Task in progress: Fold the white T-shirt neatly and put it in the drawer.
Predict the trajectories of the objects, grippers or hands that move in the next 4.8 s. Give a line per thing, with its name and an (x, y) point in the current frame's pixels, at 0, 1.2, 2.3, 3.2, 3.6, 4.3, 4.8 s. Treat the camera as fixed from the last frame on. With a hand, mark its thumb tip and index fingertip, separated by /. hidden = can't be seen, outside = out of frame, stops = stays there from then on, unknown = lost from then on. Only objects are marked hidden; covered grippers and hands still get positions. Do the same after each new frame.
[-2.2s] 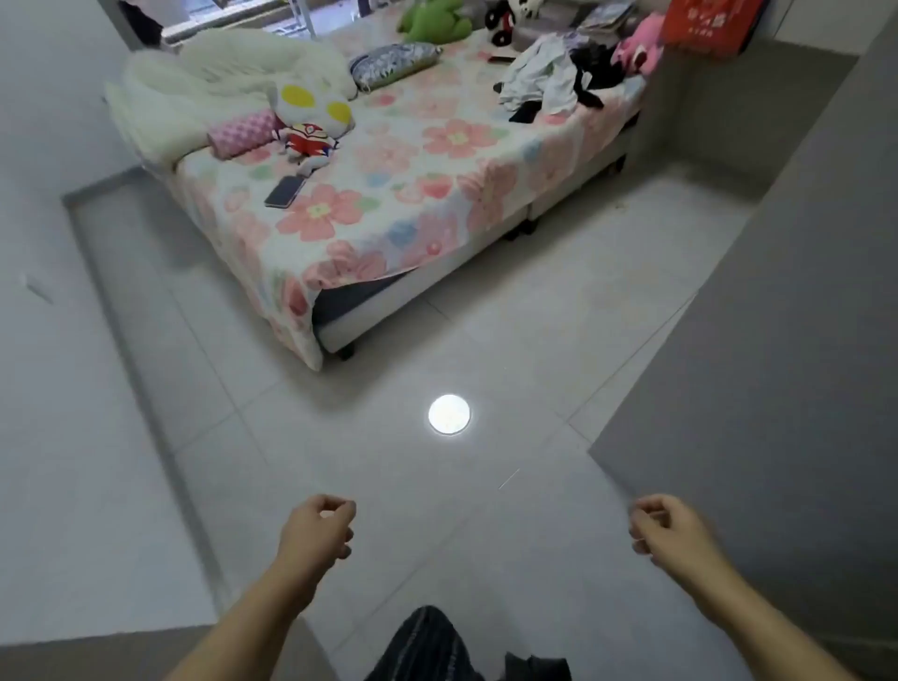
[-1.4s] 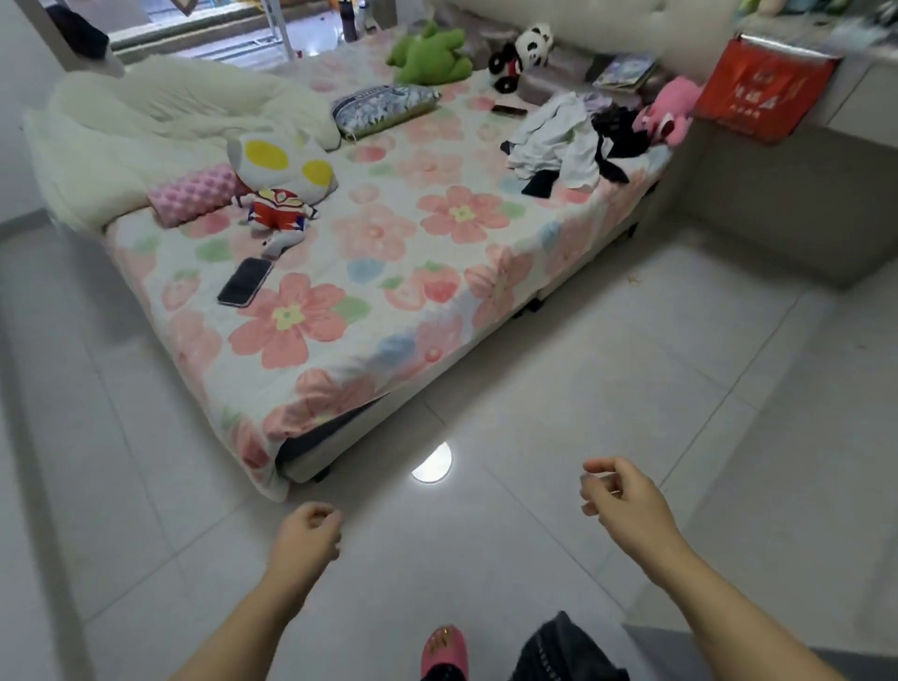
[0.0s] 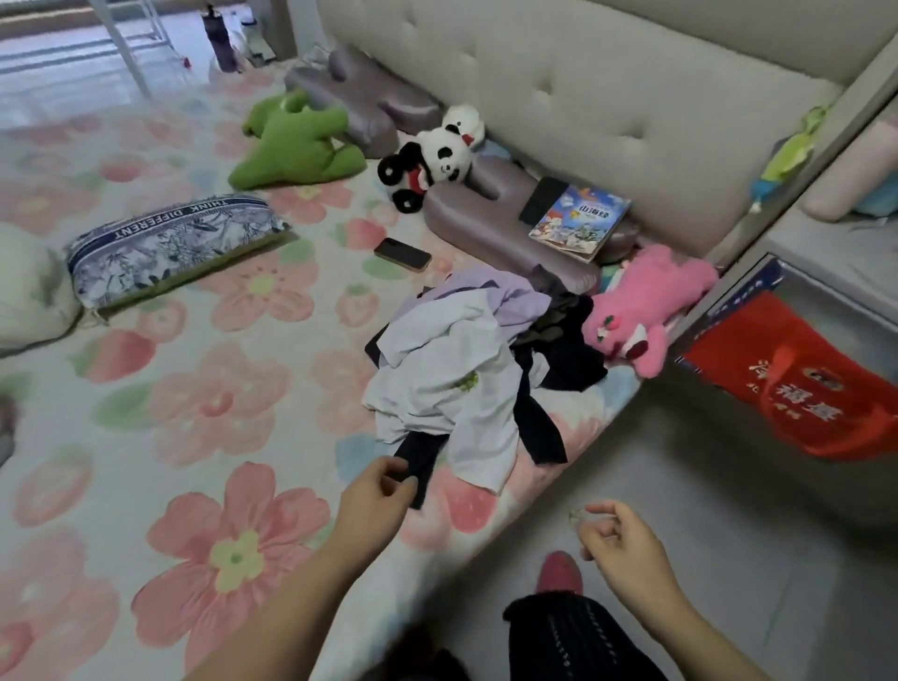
white printed T-shirt: (449, 379) (485, 352) outside outside outside outside outside
left hand: (412, 478)/(410, 465) (515, 386)/(493, 374) outside outside outside unknown
right hand: (573, 525)/(578, 513) (526, 350)/(530, 342) outside outside outside outside outside

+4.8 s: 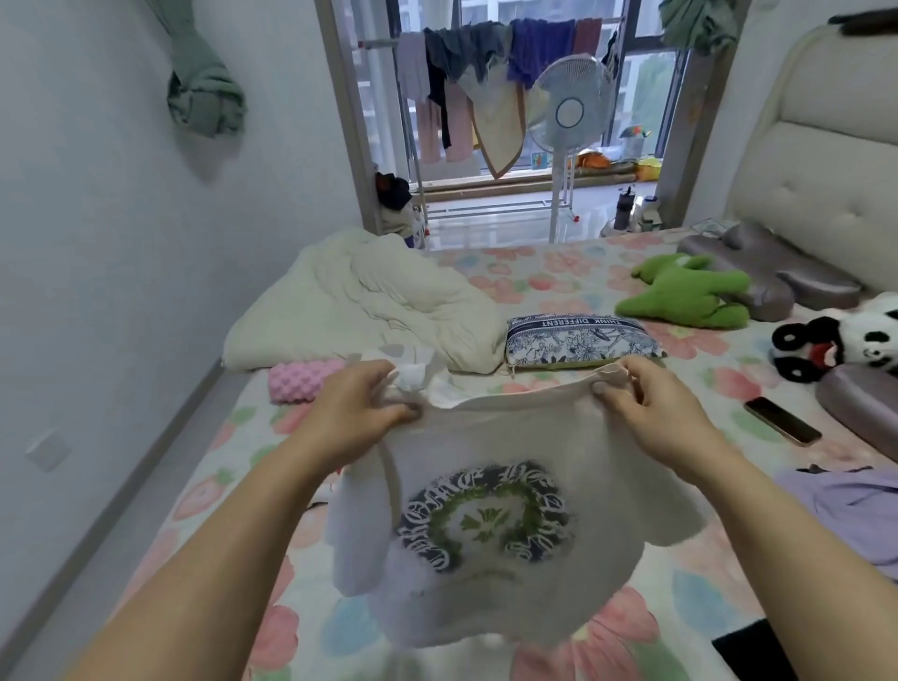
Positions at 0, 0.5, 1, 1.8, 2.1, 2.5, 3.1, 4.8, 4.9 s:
white printed T-shirt: (491, 527) (535, 512) (502, 581) (487, 567) (485, 576) (488, 585) (499, 617) (494, 596) (494, 596)
left hand: (411, 405)/(404, 389) (370, 360)/(386, 370) (364, 418)/(345, 429) (397, 435)/(390, 433) (420, 527)/(401, 497) (395, 651)/(395, 659) outside (408, 513)/(393, 492) (468, 547)/(463, 522)
right hand: (590, 383)/(610, 395) (617, 339)/(623, 346) (638, 412)/(653, 421) (574, 431)/(578, 432) (542, 523)/(556, 495) (585, 674)/outside outside (561, 499)/(576, 481) (494, 538)/(496, 508)

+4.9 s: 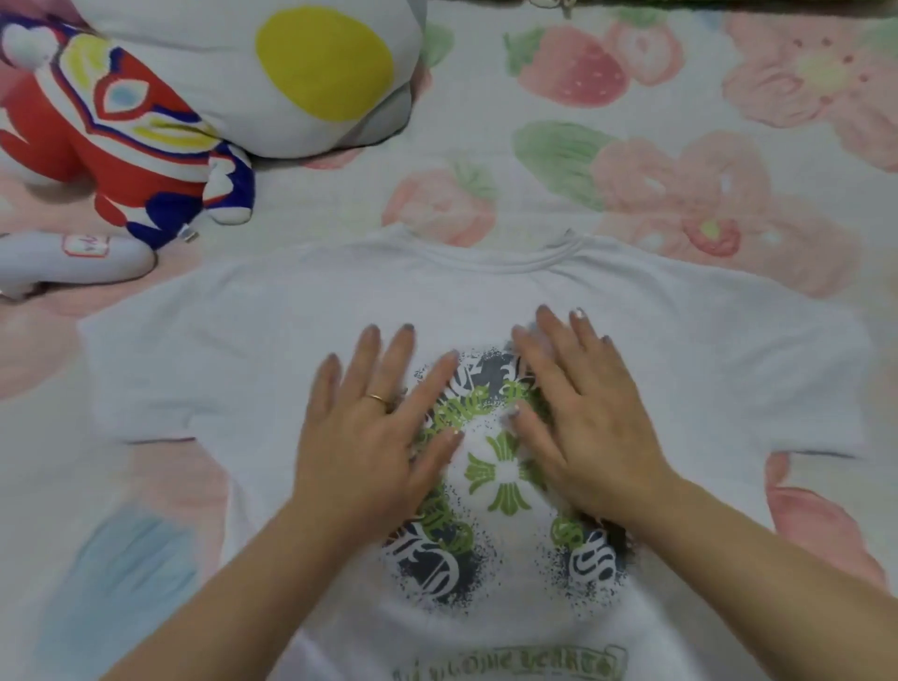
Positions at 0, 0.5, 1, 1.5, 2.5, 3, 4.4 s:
white printed T-shirt: (501, 513) (511, 535) (511, 553) (512, 535) (459, 542) (428, 565) (546, 533)
left hand: (448, 416)/(435, 349) (232, 513)/(224, 517) (231, 498)/(221, 492) outside (199, 576)/(198, 584) (248, 670)/(229, 659) outside/(434, 599)
right hand: (517, 392)/(524, 318) (542, 515)/(560, 427) (591, 552)/(605, 474) outside/(617, 607) (214, 368)/(213, 318) (220, 299)/(199, 297) (403, 356)/(401, 296)

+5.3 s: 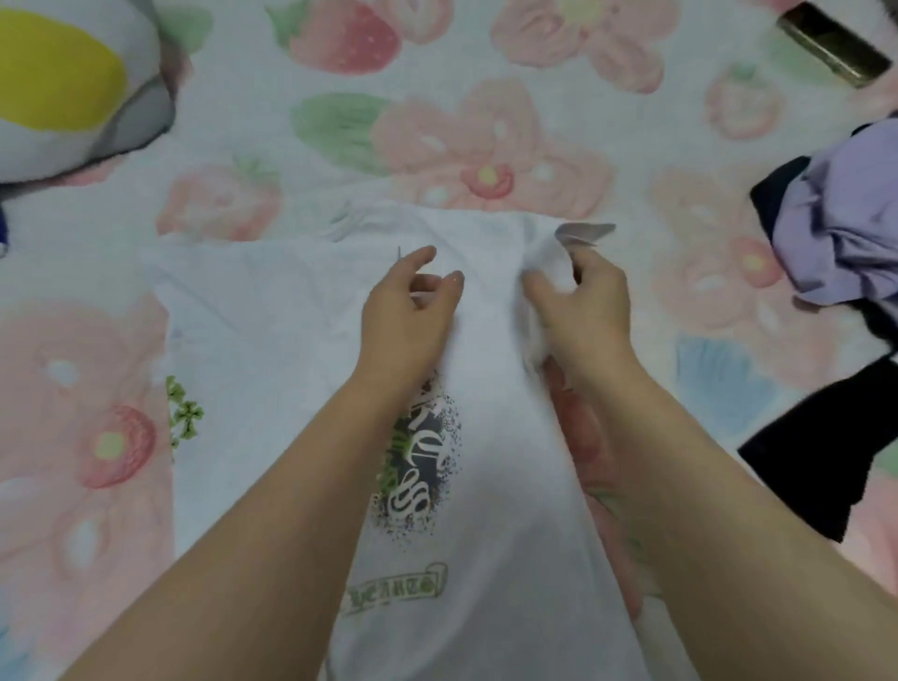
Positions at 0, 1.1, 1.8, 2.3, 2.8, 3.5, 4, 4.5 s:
white printed T-shirt: (386, 477) (349, 500) (342, 514) (328, 501) (326, 521) (315, 539) (326, 524) (325, 537)
left hand: (459, 267)/(440, 243) (257, 294)/(258, 323) (330, 575)/(302, 509) outside outside outside outside (335, 661)/(314, 573)
right hand: (530, 271)/(530, 261) outside (383, 552)/(394, 479) outside outside outside outside (407, 644)/(406, 570)

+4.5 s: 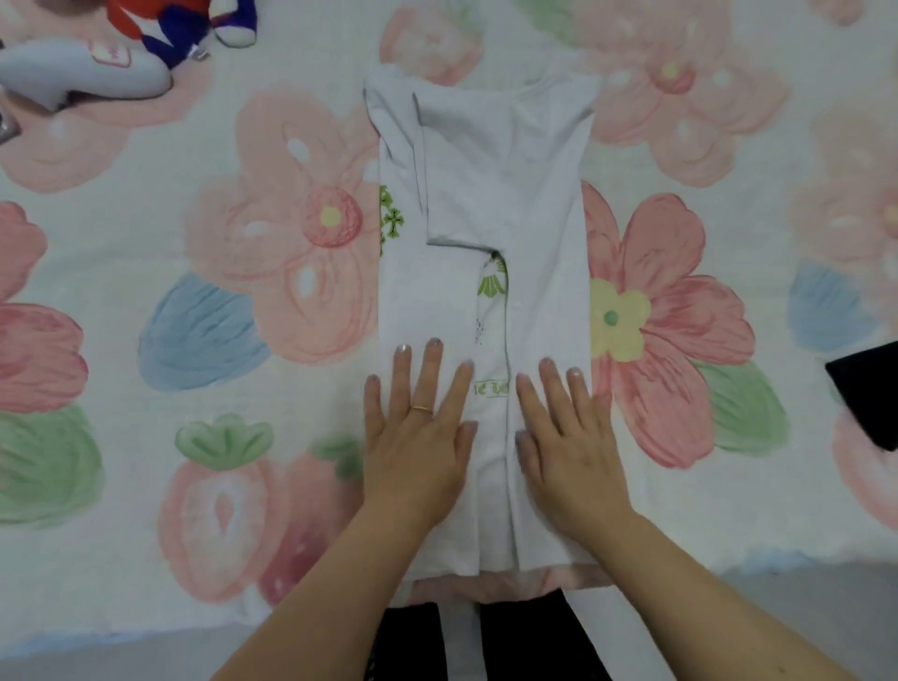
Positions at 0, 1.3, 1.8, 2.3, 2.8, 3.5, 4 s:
white printed T-shirt: (487, 326) (487, 182) (490, 305) (472, 257) (514, 272) (433, 334) (430, 334)
left hand: (478, 414)/(472, 350) (415, 191)/(375, 192) (403, 355)/(388, 403) (555, 230)/(509, 218) (447, 195)/(422, 138) (321, 300)/(316, 322) (305, 235)/(308, 264)
right hand: (526, 423)/(530, 377) (548, 183)/(568, 204) (565, 338)/(566, 339) (496, 320)/(491, 254) (616, 239)/(609, 205) (513, 306)/(526, 318) (523, 234)/(523, 254)

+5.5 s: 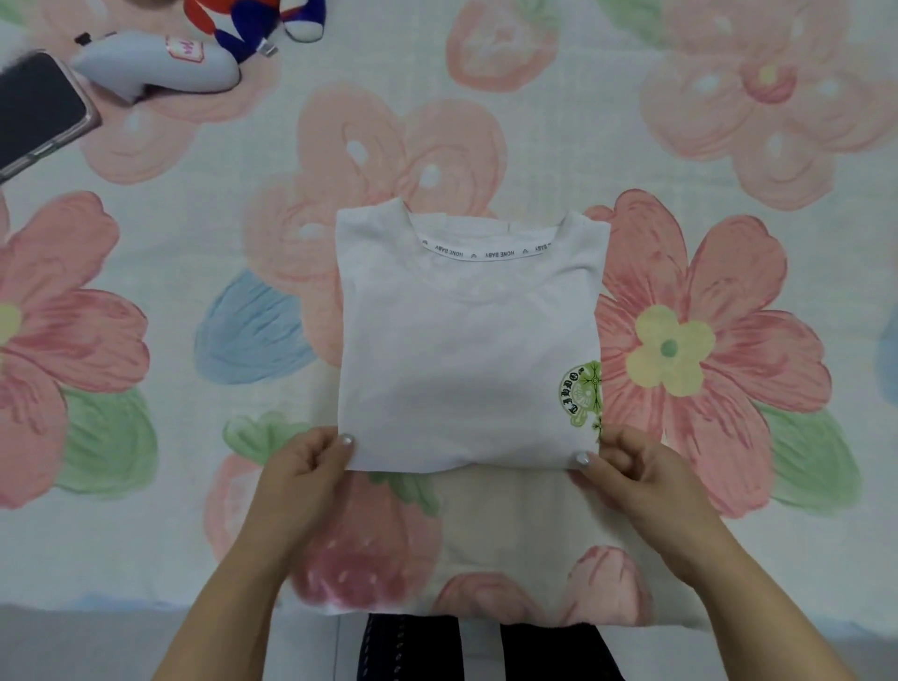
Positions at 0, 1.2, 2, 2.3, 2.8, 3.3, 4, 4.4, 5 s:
white printed T-shirt: (471, 344) (469, 355) (470, 358) (484, 413) outside hidden hidden outside hidden
left hand: (352, 431)/(365, 448) (337, 282)/(285, 242) (413, 336)/(348, 339) (435, 413)/(402, 382) unknown
right hand: (565, 456)/(563, 446) (598, 262)/(654, 216) (516, 344)/(542, 340) (525, 387)/(569, 362) unknown

